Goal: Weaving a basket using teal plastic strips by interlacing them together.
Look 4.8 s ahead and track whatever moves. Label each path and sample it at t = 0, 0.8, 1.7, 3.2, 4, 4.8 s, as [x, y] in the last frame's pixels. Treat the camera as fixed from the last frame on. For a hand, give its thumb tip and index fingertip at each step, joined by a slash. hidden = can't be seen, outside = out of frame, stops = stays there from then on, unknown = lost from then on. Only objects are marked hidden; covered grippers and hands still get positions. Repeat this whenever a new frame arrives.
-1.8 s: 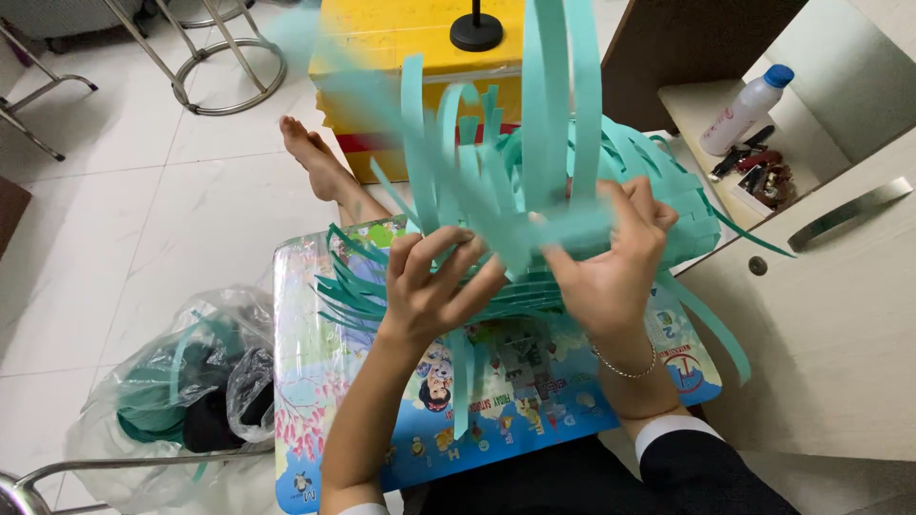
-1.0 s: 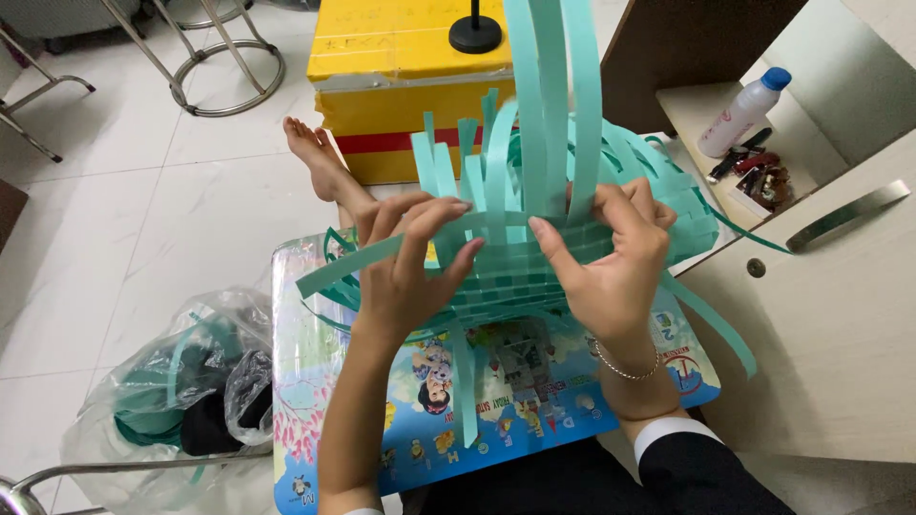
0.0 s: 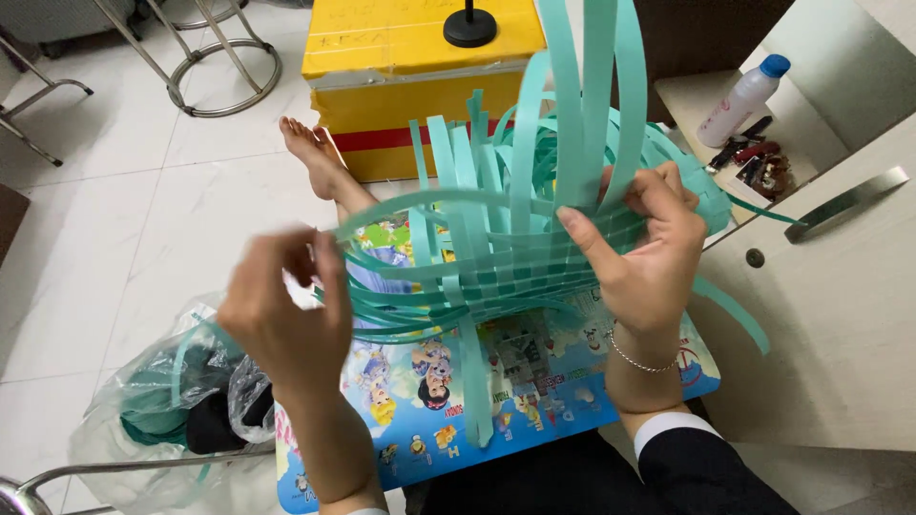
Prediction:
teal woven plastic-strip basket: [541, 229] [541, 230] [523, 240] [549, 262] stops
left hand: [337, 241]/[337, 253] [442, 233]/[429, 220] [409, 226]/[423, 209] [498, 291]/[495, 281] [503, 264]/[496, 246] [487, 253]/[480, 216]
right hand: [561, 215]/[591, 188] [553, 225]/[579, 202] [543, 252]/[560, 219] [528, 225]/[546, 199] [542, 245]/[553, 220] [537, 253]/[585, 244]

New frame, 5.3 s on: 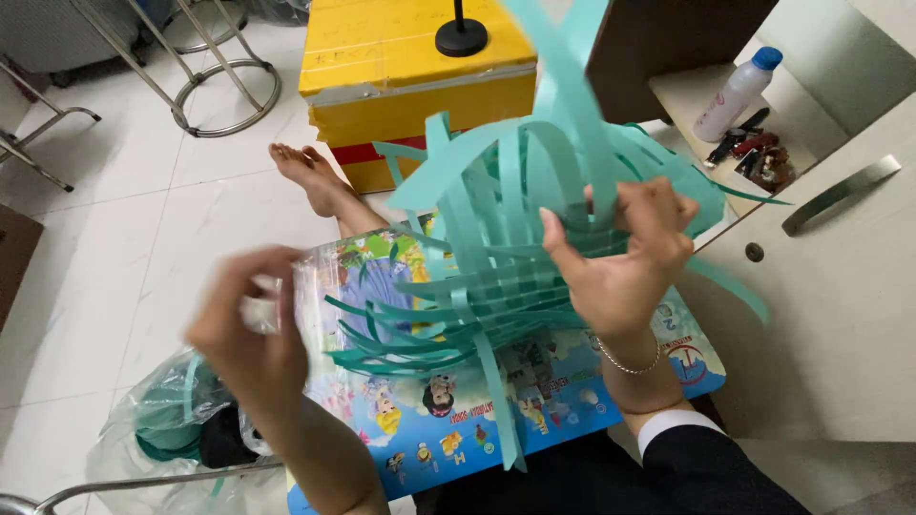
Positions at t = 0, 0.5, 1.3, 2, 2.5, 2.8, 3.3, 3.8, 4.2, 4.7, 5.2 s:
teal woven plastic-strip basket: [532, 243] [520, 266] [482, 267] [496, 265] [508, 264] [510, 267] [511, 269] [510, 268] [514, 270] stops
left hand: [310, 266]/[309, 251] [488, 276]/[467, 235] [396, 297]/[374, 279] [421, 298]/[398, 274] [447, 295]/[432, 279] [438, 296]/[428, 292] [439, 295]/[430, 298] [438, 294]/[428, 297] [441, 294]/[431, 297] [440, 294]/[429, 296] [446, 293]/[436, 297]
right hand: [546, 214]/[581, 208] [500, 264]/[525, 222] [590, 503]/[593, 502] outside/[676, 506] outside/[634, 510] outside/[634, 513] outside [619, 514]/[672, 503] outside/[667, 507] outside/[664, 504] outside/[652, 505]

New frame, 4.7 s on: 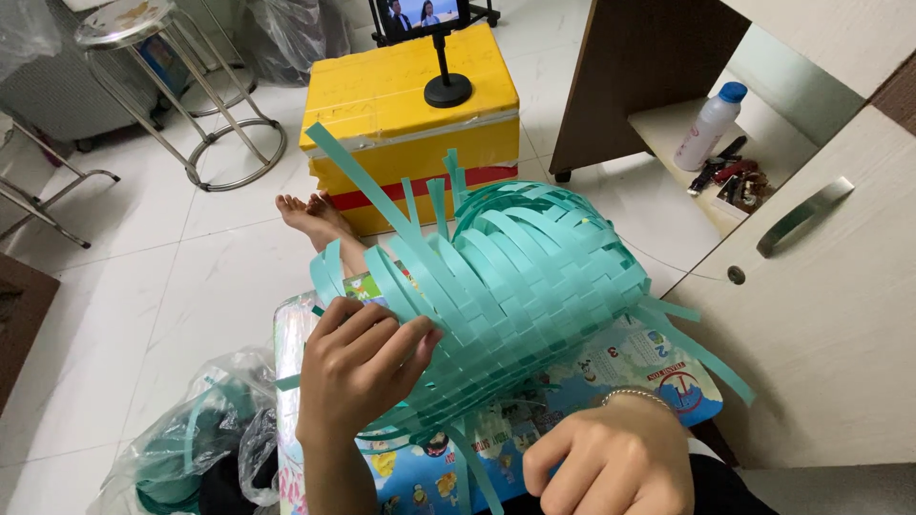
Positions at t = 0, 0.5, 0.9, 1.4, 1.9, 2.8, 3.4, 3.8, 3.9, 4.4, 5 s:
left hand: [433, 324]/[423, 327] [439, 323]/[430, 327] [439, 325]/[430, 328] [440, 326]/[432, 329] [440, 327]/[431, 330] [440, 328]/[430, 331] [434, 319]/[423, 322] [439, 323]/[428, 309] [437, 320]/[431, 308] [428, 322]/[437, 321] [431, 345]/[442, 368]
right hand: outside/[639, 507] outside/[628, 509] outside outside outside outside [617, 266]/[615, 256] [477, 332]/[470, 306] [460, 348]/[449, 321] [470, 331]/[455, 296] [468, 348]/[438, 325]

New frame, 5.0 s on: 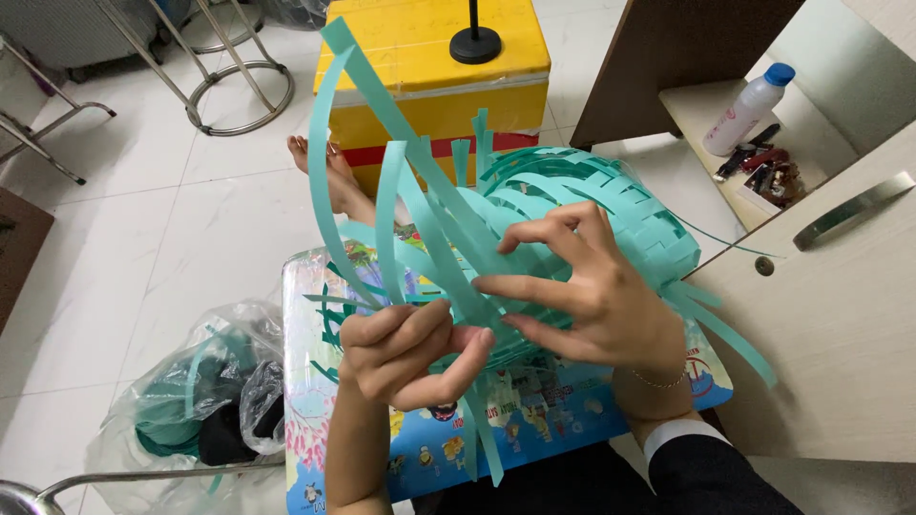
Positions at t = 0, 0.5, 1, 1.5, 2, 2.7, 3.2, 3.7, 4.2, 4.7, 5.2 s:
teal woven plastic-strip basket: [532, 260] [544, 259] [549, 250] [550, 255] [555, 249] [552, 254] [550, 253] [559, 252] [567, 252] [560, 238] [560, 234]
left hand: [472, 309]/[483, 334] [477, 310]/[469, 307] [518, 282]/[485, 266] [515, 265]/[487, 277] [527, 284]/[519, 267] [502, 272]/[513, 275] [475, 274]/[480, 247] [466, 294]/[491, 263] [396, 262]/[389, 240] [492, 297]/[468, 274] [494, 247]/[471, 238]
right hand: [508, 316]/[479, 289] [509, 302]/[508, 294] [526, 265]/[529, 259] [552, 247]/[552, 254] [520, 269]/[509, 254] [503, 267]/[527, 236] [514, 257]/[530, 235] [530, 218]/[545, 223] [553, 211]/[567, 217] [561, 197]/[567, 199] [521, 226]/[527, 191]

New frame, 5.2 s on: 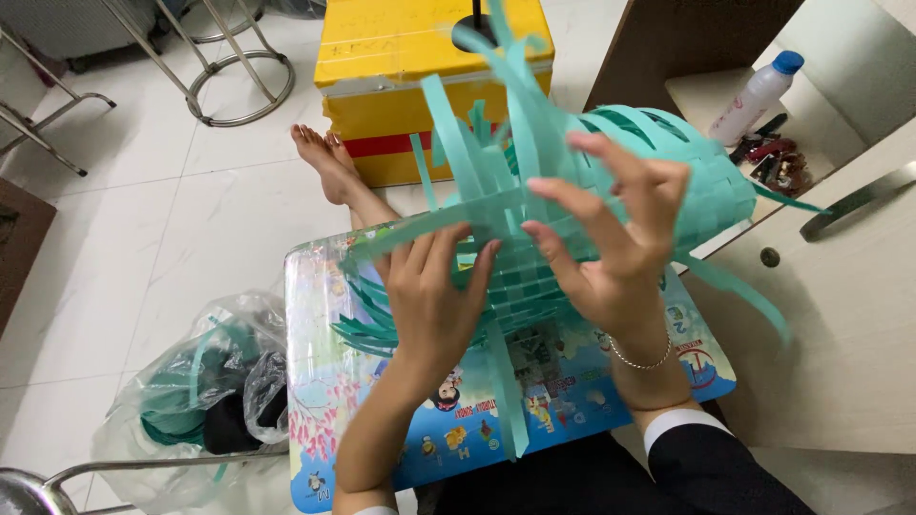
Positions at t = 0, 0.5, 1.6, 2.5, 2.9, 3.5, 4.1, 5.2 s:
teal woven plastic-strip basket: [565, 223] [556, 219] [545, 220] [467, 211] [474, 206] [491, 223] [531, 203] [529, 202]
left hand: [498, 237]/[474, 228] [503, 252]/[489, 253] [473, 254]/[471, 243] [359, 208]/[352, 193] [354, 223]/[351, 227] [378, 237]/[377, 233] [452, 231]/[454, 201] [489, 238]/[474, 203]
right hand: [525, 215]/[532, 179] [515, 224]/[499, 205] [581, 205]/[571, 201] [554, 219]/[573, 138] [561, 282]/[606, 162] [588, 280]/[626, 180] [649, 246]/[690, 164] [586, 212]/[590, 167]

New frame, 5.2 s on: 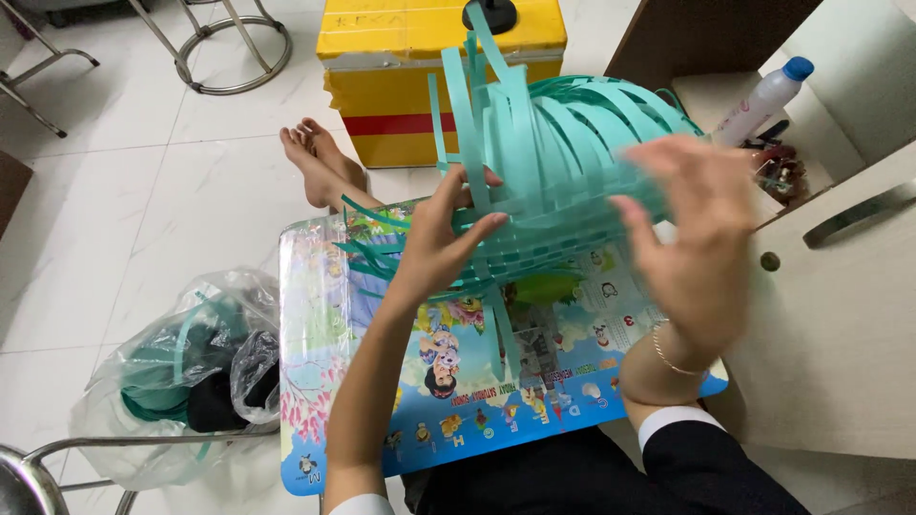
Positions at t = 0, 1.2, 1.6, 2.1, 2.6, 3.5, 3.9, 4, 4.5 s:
teal woven plastic-strip basket: [551, 186] [561, 173] [567, 178] [570, 171] [574, 176] [565, 180] [563, 174] [563, 171] [566, 184]
left hand: [506, 222]/[493, 184] [534, 251]/[554, 239] [536, 260]/[565, 249] [525, 243]/[538, 240] [527, 248]/[547, 240] [528, 232]/[562, 256] [545, 258]/[560, 250] [546, 262]/[561, 253] [516, 220]/[529, 235]
right hand: [611, 199]/[624, 152] [484, 131]/[489, 113] [491, 127]/[450, 73] [532, 108]/[529, 105] [620, 144]/[591, 103] [590, 122]/[535, 69] [575, 119]/[526, 103] [542, 170]/[513, 125] [548, 206]/[527, 155]

